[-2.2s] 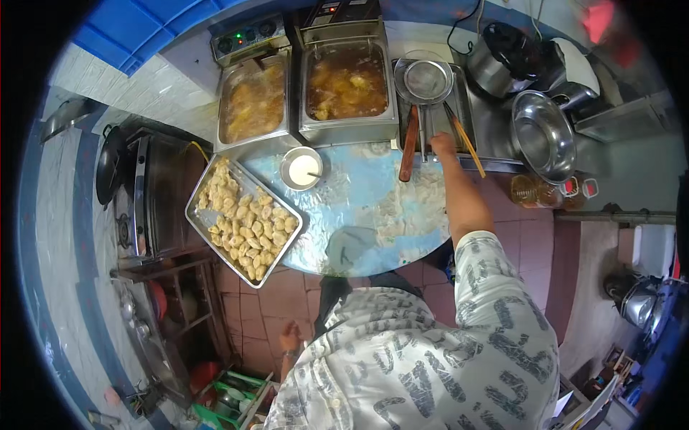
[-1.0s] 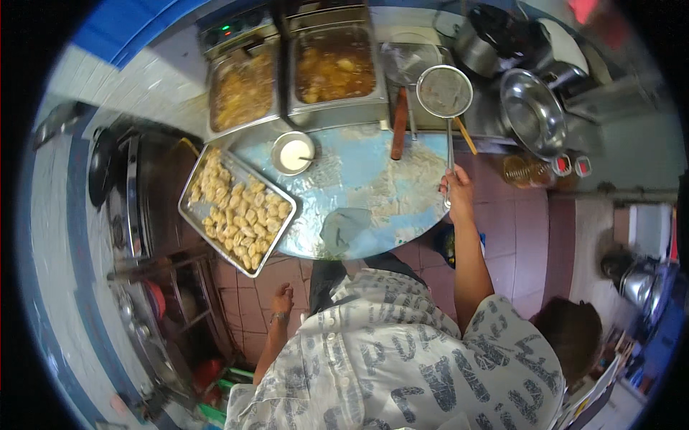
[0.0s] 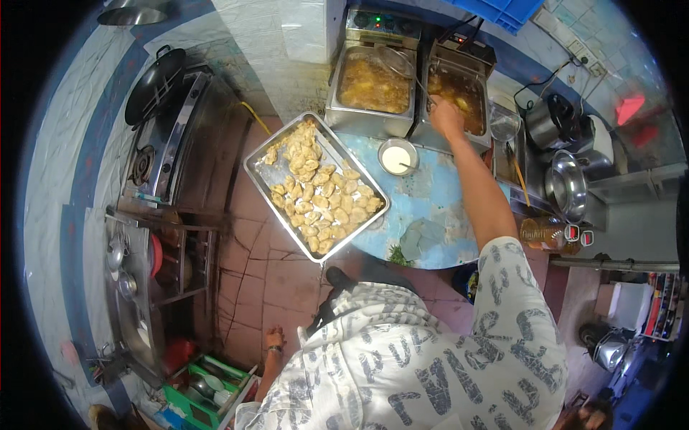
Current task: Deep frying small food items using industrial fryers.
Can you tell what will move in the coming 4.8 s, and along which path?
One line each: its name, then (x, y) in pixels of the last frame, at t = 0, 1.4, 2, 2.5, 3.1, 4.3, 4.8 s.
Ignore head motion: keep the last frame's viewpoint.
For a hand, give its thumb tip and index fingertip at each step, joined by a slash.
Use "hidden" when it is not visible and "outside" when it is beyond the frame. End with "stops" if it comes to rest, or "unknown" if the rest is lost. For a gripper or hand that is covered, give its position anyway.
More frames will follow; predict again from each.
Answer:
fine-mesh metal skimmer: (395, 62) (383, 65) (384, 57) (378, 77) (365, 83) (382, 90) (388, 74)
left hand: (279, 327)/(279, 326) (295, 314)/(294, 311) (295, 313)/(296, 312) (292, 312)/(291, 310) (293, 310)/(293, 308) stops
right hand: (432, 106)/(431, 97) (428, 115)/(421, 118) (436, 98)/(433, 91) (438, 129)/(435, 119) (429, 131)/(422, 119) (436, 150)/(433, 139) (436, 139)/(434, 129)

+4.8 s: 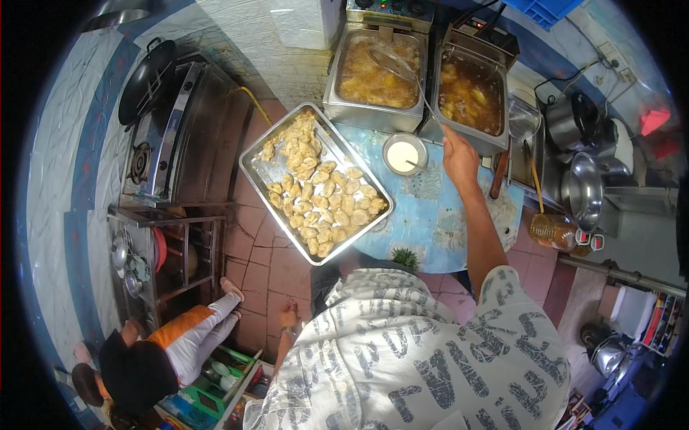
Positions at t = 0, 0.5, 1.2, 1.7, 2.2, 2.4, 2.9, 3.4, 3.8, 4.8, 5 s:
fine-mesh metal skimmer: (394, 63) (392, 73) (394, 75) (406, 63) (417, 65) (425, 60) (417, 60) (415, 62) (409, 68) (542, 144) (543, 159)
left hand: (296, 304)/(295, 301) (294, 302)/(295, 300) (296, 302)/(296, 302) (294, 307)/(290, 302) (294, 303)/(292, 302) (294, 304)/(293, 302) (296, 305)/(296, 303) (298, 306)/(299, 305) (297, 305)/(296, 304) (359, 260)/(358, 252) (459, 237)/(455, 228)
right hand: (448, 141)/(446, 129) (450, 148)/(449, 136) (450, 151)/(449, 138) (440, 152)/(441, 140) (445, 154)/(447, 143) (448, 152)/(450, 142) (446, 151)/(448, 141) (443, 150)/(446, 139) (430, 149)/(431, 140) (515, 193)/(515, 186) (522, 203)/(519, 197)

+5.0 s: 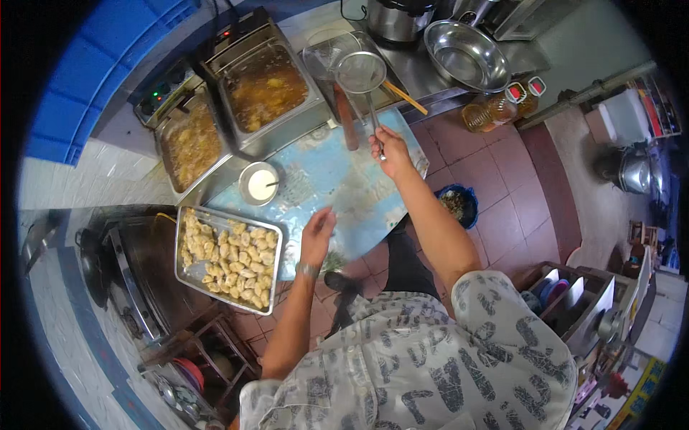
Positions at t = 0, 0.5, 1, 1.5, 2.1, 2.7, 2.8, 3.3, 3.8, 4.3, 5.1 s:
fine-mesh metal skimmer: (361, 73) (351, 83) (379, 91) (458, 191) (451, 204) (449, 205) (447, 207) (451, 208) (450, 208) (455, 206) (494, 195)
pair of long wooden chopsticks: (402, 95) (402, 95) (411, 89) (494, 209) (474, 227) (496, 222) (509, 223) (514, 226) (517, 224) (502, 221) (484, 224)
left hand: (332, 218)/(331, 210) (372, 122)/(380, 122) (390, 151)/(396, 155) (429, 224)/(422, 223) (425, 224)/(419, 221) (421, 226)/(417, 220) (420, 224)/(416, 218) (423, 226)/(419, 219) (421, 225)/(417, 219) (427, 224)/(422, 220) (462, 229)/(461, 238)
right hand: (377, 130)/(373, 127) (403, 114)/(406, 114) (431, 115)/(433, 117) (486, 238)/(481, 243) (469, 242)/(465, 246) (487, 240)/(481, 243) (498, 237)/(491, 239) (502, 239)/(493, 241) (503, 235)/(495, 239) (490, 240)/(482, 243) (485, 257)/(481, 262)

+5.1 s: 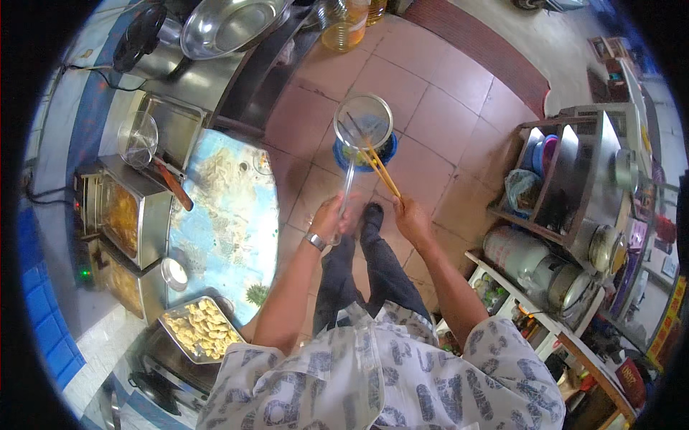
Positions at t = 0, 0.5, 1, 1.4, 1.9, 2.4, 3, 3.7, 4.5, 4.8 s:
fine-mesh metal skimmer: (363, 123) (375, 142) (385, 133) (379, 133) (391, 156) (380, 169) (376, 166) (374, 164) (365, 168) (365, 165)
pair of long wooden chopsticks: (375, 161) (377, 179) (381, 169) (372, 167) (383, 186) (374, 193) (373, 189) (369, 179) stops
left hand: (342, 192)/(357, 196) (354, 195)/(364, 202) (360, 184)/(371, 191) (363, 185)/(375, 191) (370, 202)/(384, 211) (366, 207)/(376, 217) (365, 199)/(373, 209) (365, 194)/(370, 204) (361, 197)/(364, 209) (358, 193)/(364, 205)
right hand: (398, 199)/(403, 205) (388, 215)/(390, 225) (392, 208)/(395, 206) (398, 208)/(396, 199) (394, 217)/(387, 220) (390, 219)/(387, 222) (383, 209)/(379, 214) (377, 198)/(375, 204) stops

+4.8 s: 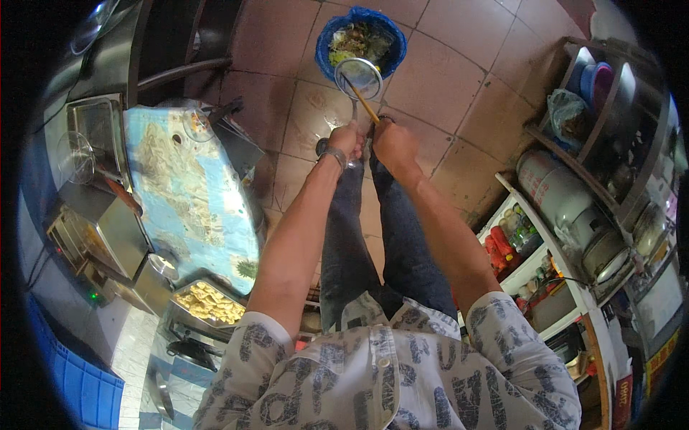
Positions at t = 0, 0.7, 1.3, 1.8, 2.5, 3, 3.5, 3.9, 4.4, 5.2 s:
fine-mesh metal skimmer: (358, 80) (366, 80) (363, 76) (369, 71) (360, 72) (365, 77) (359, 78) (364, 83) (368, 83) (336, 68)
pair of long wooden chopsticks: (362, 100) (359, 93) (355, 83) (375, 85) (367, 91) (373, 92) (355, 94) (354, 89) (363, 89) (385, 80)
left hand: (354, 120)/(364, 136) (374, 130)/(375, 138) (382, 129)/(377, 136) (371, 117)/(377, 130) (360, 117)/(370, 127) (364, 123)/(374, 133) (365, 121)/(372, 129) (380, 124)/(385, 136) (375, 127)/(381, 139) (335, 115)/(340, 128)
right hand: (382, 131)/(385, 132) (374, 123)/(377, 122) (359, 113)/(360, 113) (379, 116)/(383, 115) (378, 131)/(384, 126) (381, 130)/(388, 125) (374, 127)/(379, 125) (356, 114)/(359, 115) (364, 118)/(367, 116) (387, 106)/(387, 107)

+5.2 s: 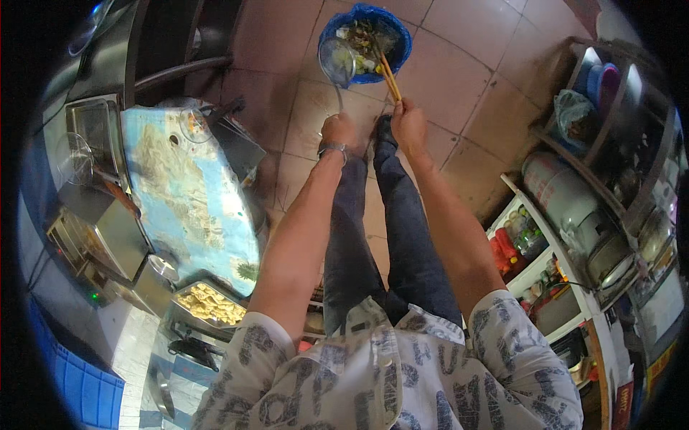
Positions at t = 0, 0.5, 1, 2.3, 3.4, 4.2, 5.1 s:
fine-mesh metal skimmer: (337, 63) (316, 51) (249, 61) (370, 45) (163, 198) (240, 108) (316, 145)
pair of long wooden chopsticks: (389, 76) (389, 81) (371, 80) (402, 80) (91, 139) (89, 127) hidden
left hand: (336, 113)/(341, 126) (331, 117)/(342, 131) (287, 160)/(305, 171) (360, 112)/(356, 122) (236, 278)/(258, 275) (288, 219)/(312, 223) (355, 175)/(369, 179)
right hand: (391, 103)/(391, 105) (412, 111)/(400, 119) (400, 118)/(391, 128) (427, 104)/(427, 108) (128, 120)/(137, 108) (388, 33)/(393, 30) outside

